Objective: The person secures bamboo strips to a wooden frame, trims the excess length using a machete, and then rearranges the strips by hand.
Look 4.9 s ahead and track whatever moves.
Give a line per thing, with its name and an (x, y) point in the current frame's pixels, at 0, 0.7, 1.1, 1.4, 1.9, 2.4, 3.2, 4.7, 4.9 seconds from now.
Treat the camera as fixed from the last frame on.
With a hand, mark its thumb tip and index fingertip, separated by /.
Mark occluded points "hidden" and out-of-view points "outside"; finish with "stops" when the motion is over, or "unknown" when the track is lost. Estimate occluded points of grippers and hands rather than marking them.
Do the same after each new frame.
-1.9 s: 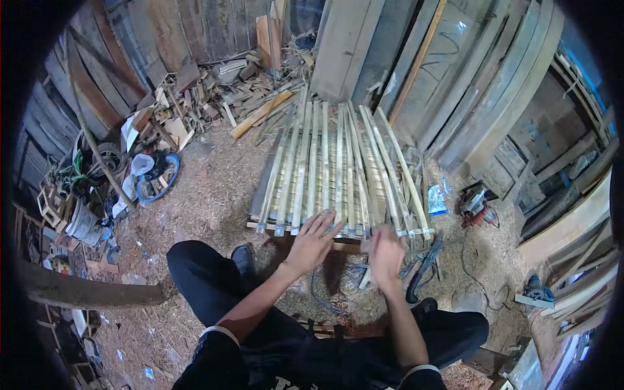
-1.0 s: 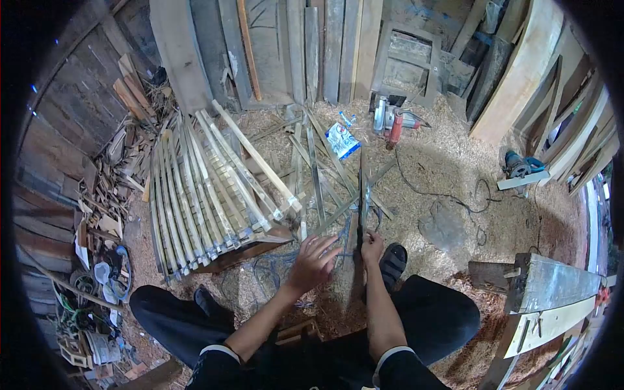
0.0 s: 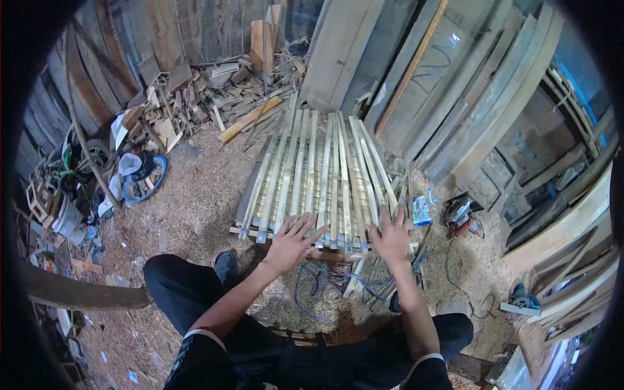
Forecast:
bamboo strip panel tied at one end: (322, 177) (310, 193) (300, 192) (298, 191) (305, 191) (307, 187) (308, 191) (311, 199) (311, 202)
left hand: (314, 248)/(324, 226) (275, 235)/(273, 211) (257, 235)/(250, 219) (266, 235)/(258, 219) (262, 230)/(257, 220) (268, 189)/(259, 173) (262, 181)/(249, 174) (289, 172)/(265, 161) (289, 176)/(264, 162)
right hand: (371, 226)/(384, 206) (351, 224)/(363, 206) (325, 231)/(325, 211) (331, 227)/(337, 209) (329, 232)/(337, 218) (343, 210)/(364, 192) (347, 204)/(374, 183) (347, 187)/(353, 191) (344, 194)/(349, 194)

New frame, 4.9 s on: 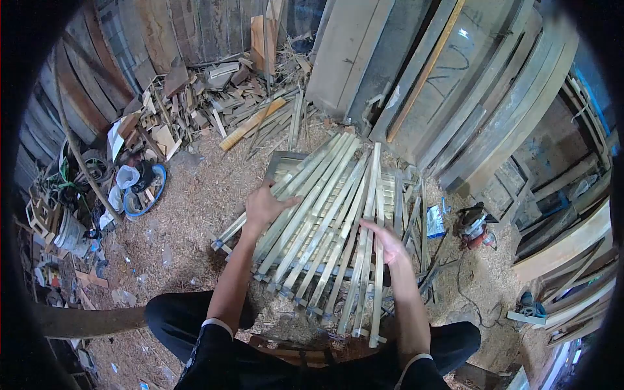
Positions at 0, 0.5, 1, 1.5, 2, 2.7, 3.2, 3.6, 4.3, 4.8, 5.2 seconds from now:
bamboo strip panel tied at one end: (324, 229) (335, 232) (343, 231) (339, 225) (339, 222) (337, 224) (338, 225) (325, 226) (335, 214) (330, 215) (314, 216)
left hand: (300, 202)/(270, 184) (321, 194)/(302, 172) (322, 230)/(311, 204) (321, 230)/(315, 195) (321, 214)/(330, 182) (325, 308)/(324, 273) (286, 303)/(305, 280) (251, 274)/(272, 257) (314, 276)/(321, 249) (295, 259)/(290, 243) (261, 259)/(233, 247)
right hand: (361, 221)/(364, 218) (373, 235)/(397, 220) (402, 241)/(391, 209) (394, 230)/(369, 209) (393, 247)/(375, 219) (374, 260)/(378, 220) (376, 253)/(384, 241) (358, 264)/(366, 256) (376, 251)/(382, 243) (363, 261)/(373, 243) (351, 278)/(349, 248)

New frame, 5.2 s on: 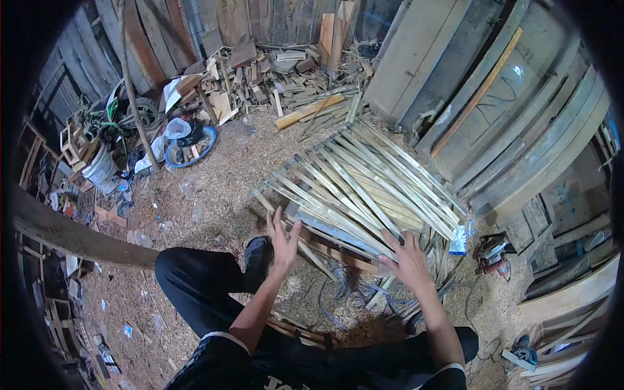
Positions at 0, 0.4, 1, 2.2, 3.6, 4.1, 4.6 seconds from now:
bamboo strip panel tied at one end: (361, 193) (361, 192) (376, 200) (383, 199) (372, 194) (363, 197) (362, 196)
left hand: (300, 223)/(276, 207) (282, 217)/(271, 206) (315, 207)/(307, 191) (376, 250)/(352, 216) (344, 237)/(330, 203) (325, 243)/(327, 221) (328, 259)/(340, 234)
right hand: (379, 258)/(385, 229) (381, 258)/(381, 233) (376, 266)/(387, 239) (424, 239)/(446, 224) (405, 256)/(419, 238) (332, 280)/(341, 251) (345, 276)/(341, 253)

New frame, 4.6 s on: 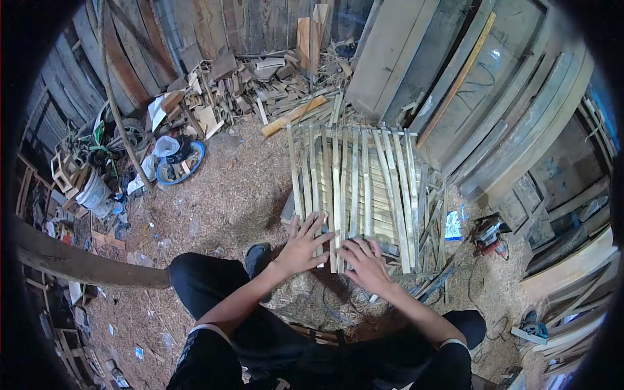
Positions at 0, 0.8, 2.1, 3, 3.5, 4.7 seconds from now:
left hand: (327, 257)/(336, 232) (330, 252)/(335, 231) (316, 265)/(326, 230) (320, 268)/(329, 235) (351, 266)/(359, 239) (345, 264)/(359, 243)
right hand: (345, 271)/(339, 250) (343, 278)/(345, 256) (336, 269)/(339, 251) (343, 263)/(345, 246) (382, 255)/(392, 237) (378, 265)/(387, 244)

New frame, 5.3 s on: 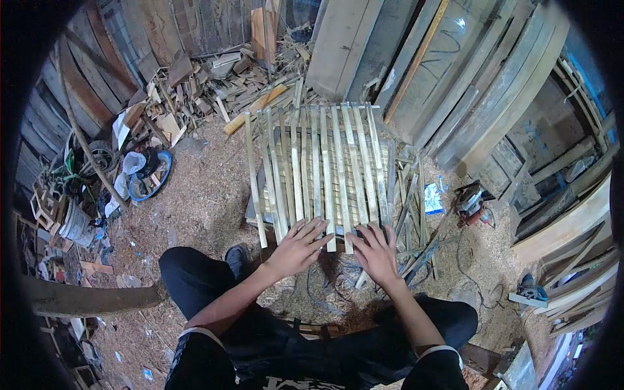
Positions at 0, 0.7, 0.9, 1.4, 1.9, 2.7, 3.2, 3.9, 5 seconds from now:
left hand: (318, 254)/(333, 233) (317, 260)/(316, 222) (306, 257)/(304, 219) (301, 257)/(302, 226) (294, 254)/(295, 224) (280, 247)/(281, 224) (273, 250)/(276, 238) (283, 252)/(287, 229) (304, 253)/(307, 233)
right hand: (354, 255)/(350, 235) (338, 258)/(334, 243) (334, 257)/(330, 240) (324, 256)/(319, 243) (336, 252)/(330, 239) (334, 250)/(329, 238) (336, 249)/(332, 236) (324, 255)/(316, 238) (319, 254)/(311, 236)

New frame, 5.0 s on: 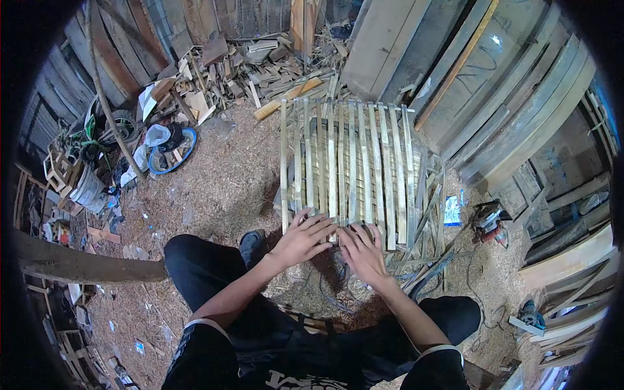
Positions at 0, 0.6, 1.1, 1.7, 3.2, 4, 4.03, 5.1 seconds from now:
left hand: (329, 247)/(335, 227) (331, 248)/(338, 235) (326, 247)/(336, 237) (331, 247)/(342, 232) (338, 245)/(342, 221) (345, 242)/(351, 218) stops
right hand: (343, 249)/(339, 231) (348, 248)/(345, 231) (363, 246)/(355, 228) (364, 248)/(356, 226) (366, 242)/(367, 223) (376, 244)/(380, 223) (377, 245)/(382, 223) (392, 245)/(392, 229)

